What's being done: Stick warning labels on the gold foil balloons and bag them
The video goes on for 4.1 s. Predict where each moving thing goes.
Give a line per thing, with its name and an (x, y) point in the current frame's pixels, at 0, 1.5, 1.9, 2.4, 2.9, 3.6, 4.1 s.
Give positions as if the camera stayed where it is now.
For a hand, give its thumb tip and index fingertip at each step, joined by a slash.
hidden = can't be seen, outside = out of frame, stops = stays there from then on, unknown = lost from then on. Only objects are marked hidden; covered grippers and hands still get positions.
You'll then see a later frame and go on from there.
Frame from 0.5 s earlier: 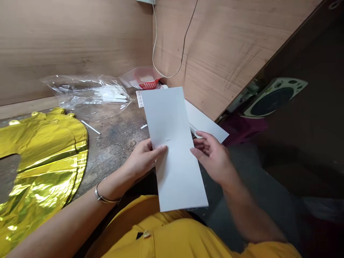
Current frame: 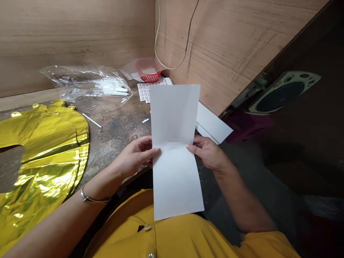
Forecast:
white balloon packaging card with gold C: (175, 149) (181, 176) (181, 177) (175, 160) (167, 116) (169, 112) (169, 112)
white balloon packaging card with gold C: (210, 122) (210, 122) (210, 122) (210, 122) (210, 122) (202, 112) (207, 81)
left hand: (163, 149)/(163, 145) (172, 162)/(171, 165) (174, 160)/(174, 160) (164, 147)/(163, 149) (171, 128)/(171, 119) (172, 130)/(170, 122) (191, 129)/(186, 120)
right hand: (186, 146)/(182, 144) (185, 154)/(180, 155) (190, 161)/(192, 164) (182, 146)/(186, 151) (172, 109)/(174, 111) (199, 120)/(200, 117) (204, 126)/(203, 112)

